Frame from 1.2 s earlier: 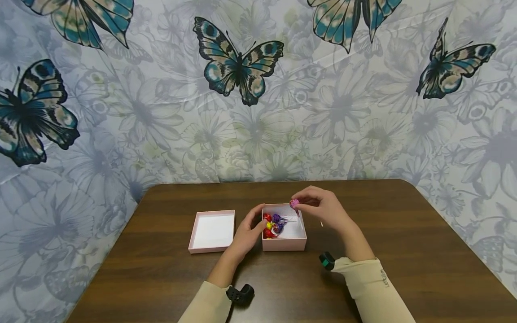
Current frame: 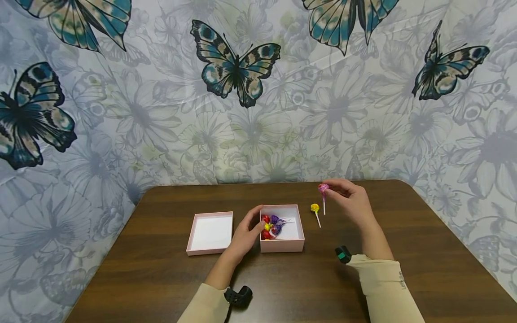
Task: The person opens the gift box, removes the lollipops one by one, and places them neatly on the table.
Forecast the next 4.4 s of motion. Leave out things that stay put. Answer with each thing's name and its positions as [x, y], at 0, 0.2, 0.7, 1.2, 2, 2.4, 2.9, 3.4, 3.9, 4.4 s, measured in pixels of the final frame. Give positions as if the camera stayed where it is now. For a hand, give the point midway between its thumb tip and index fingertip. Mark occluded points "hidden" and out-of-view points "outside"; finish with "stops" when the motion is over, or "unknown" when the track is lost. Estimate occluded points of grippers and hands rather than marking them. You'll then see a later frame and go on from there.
pink lollipop: [323, 191] [326, 192] [332, 201] [329, 206] [327, 209] stops
right hand: [325, 187] [329, 188] [335, 196] [331, 202] [328, 204] [328, 204] [328, 204] [331, 200] [333, 189] [323, 177]

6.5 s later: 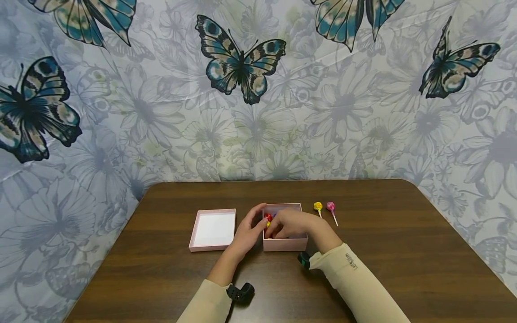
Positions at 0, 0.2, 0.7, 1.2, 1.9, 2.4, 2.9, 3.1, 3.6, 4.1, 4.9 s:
yellow lollipop: hidden hidden hidden hidden [272, 235] [277, 224] [288, 214] [295, 211] [315, 203] [335, 197] [346, 197]
right hand: [270, 243] [269, 243] [270, 242] [269, 243] [270, 238] [275, 224] [287, 213] [295, 210] [317, 202] [337, 196] [350, 196]

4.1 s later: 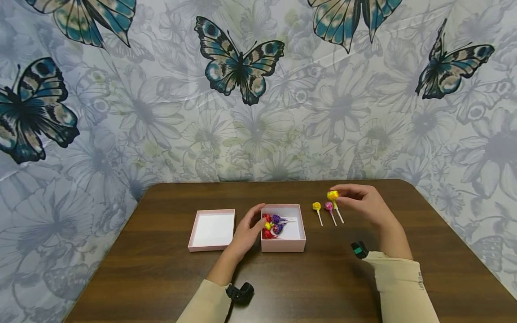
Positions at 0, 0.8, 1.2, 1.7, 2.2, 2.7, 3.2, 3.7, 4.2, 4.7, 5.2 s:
yellow lollipop: [334, 196] [345, 197] [349, 199] [349, 201] [345, 205] stops
right hand: [336, 196] [349, 196] [352, 198] [353, 199] [347, 202] [345, 205] [345, 205] [345, 204] [346, 203] [350, 199] [351, 189]

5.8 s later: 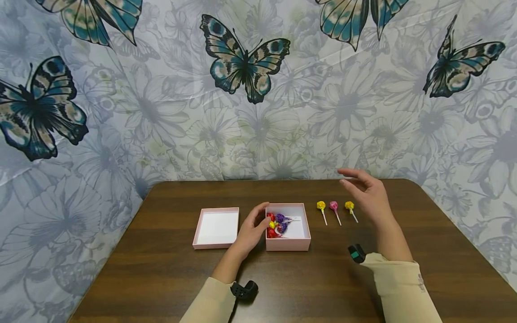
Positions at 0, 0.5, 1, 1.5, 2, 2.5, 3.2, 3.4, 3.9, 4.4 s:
red lollipop: [271, 233] [271, 233] [271, 233] [271, 233] [271, 233] [271, 233] [272, 234] [272, 233] [275, 225] [282, 215]
right hand: [342, 177] [316, 189] [288, 210] [279, 225] [275, 232] [271, 236] [272, 237] [272, 236] [276, 225] [283, 215]

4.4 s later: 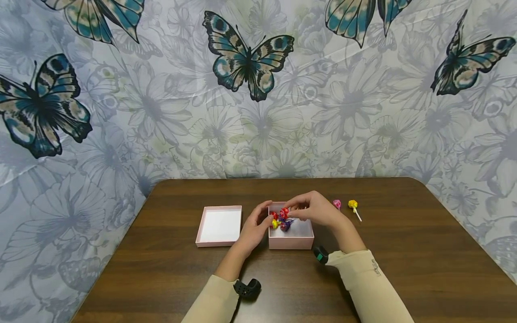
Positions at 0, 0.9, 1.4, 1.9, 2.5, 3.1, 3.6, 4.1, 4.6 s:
red lollipop: [285, 214] [299, 205] [313, 198] [326, 195] [344, 193] [357, 194] [367, 200] stops
right hand: [286, 213] [302, 204] [315, 198] [329, 196] [347, 191] [359, 192] [370, 197] stops

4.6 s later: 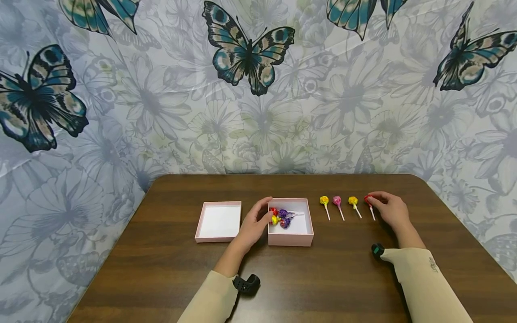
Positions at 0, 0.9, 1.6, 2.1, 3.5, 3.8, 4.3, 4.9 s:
right hand: [370, 197] [369, 195] [371, 195] [378, 191] [328, 175] [309, 185] [291, 201] [283, 209]

